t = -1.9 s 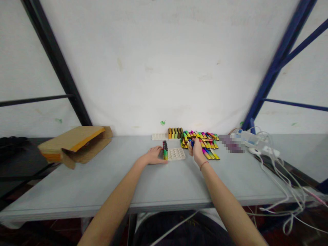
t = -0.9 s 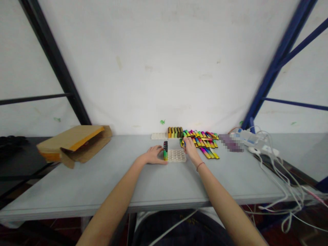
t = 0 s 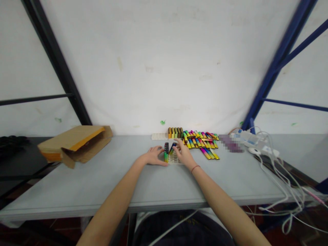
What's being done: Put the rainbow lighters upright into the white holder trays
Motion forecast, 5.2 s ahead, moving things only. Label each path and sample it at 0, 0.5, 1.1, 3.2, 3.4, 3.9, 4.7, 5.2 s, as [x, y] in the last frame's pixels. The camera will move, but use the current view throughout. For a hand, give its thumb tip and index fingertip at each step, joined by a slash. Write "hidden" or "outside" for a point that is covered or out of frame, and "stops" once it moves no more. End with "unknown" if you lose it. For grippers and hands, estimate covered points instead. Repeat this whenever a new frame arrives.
pink-topped rainbow lighter: [206, 154] [206, 154] [206, 153] hidden [200, 143] [202, 142] [179, 143] [173, 148]
right hand: [174, 147]/[172, 142] [174, 149]/[170, 145] [202, 150]/[202, 148] unknown

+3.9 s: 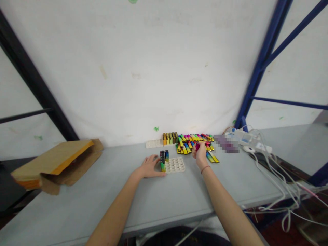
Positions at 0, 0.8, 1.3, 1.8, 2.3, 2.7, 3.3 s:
pink-topped rainbow lighter: [198, 147] [174, 150] [168, 157] stops
blue-topped rainbow lighter: [210, 157] [210, 157] [210, 157] [210, 157] [210, 157] [209, 154] [195, 146]
right hand: [200, 138]/[197, 149] [174, 148]/[173, 146] [169, 156]/[168, 154] [168, 156]/[167, 154] [172, 155]/[170, 153] [207, 151]/[206, 150] [193, 148]/[192, 148]

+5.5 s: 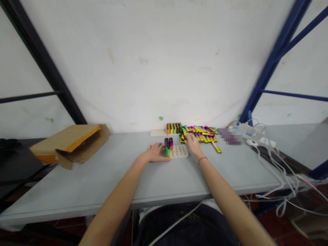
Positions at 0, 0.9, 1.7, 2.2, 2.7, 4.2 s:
blue-topped rainbow lighter: [187, 139] [172, 147] stops
yellowish rainbow lighter: [216, 147] [216, 147] [212, 145] [192, 140] [195, 139] [187, 138]
right hand: [186, 134]/[185, 139] [172, 146]/[172, 142] [207, 141]/[207, 140] [192, 130]/[192, 140] [195, 131]/[194, 141] [186, 134]/[186, 137]

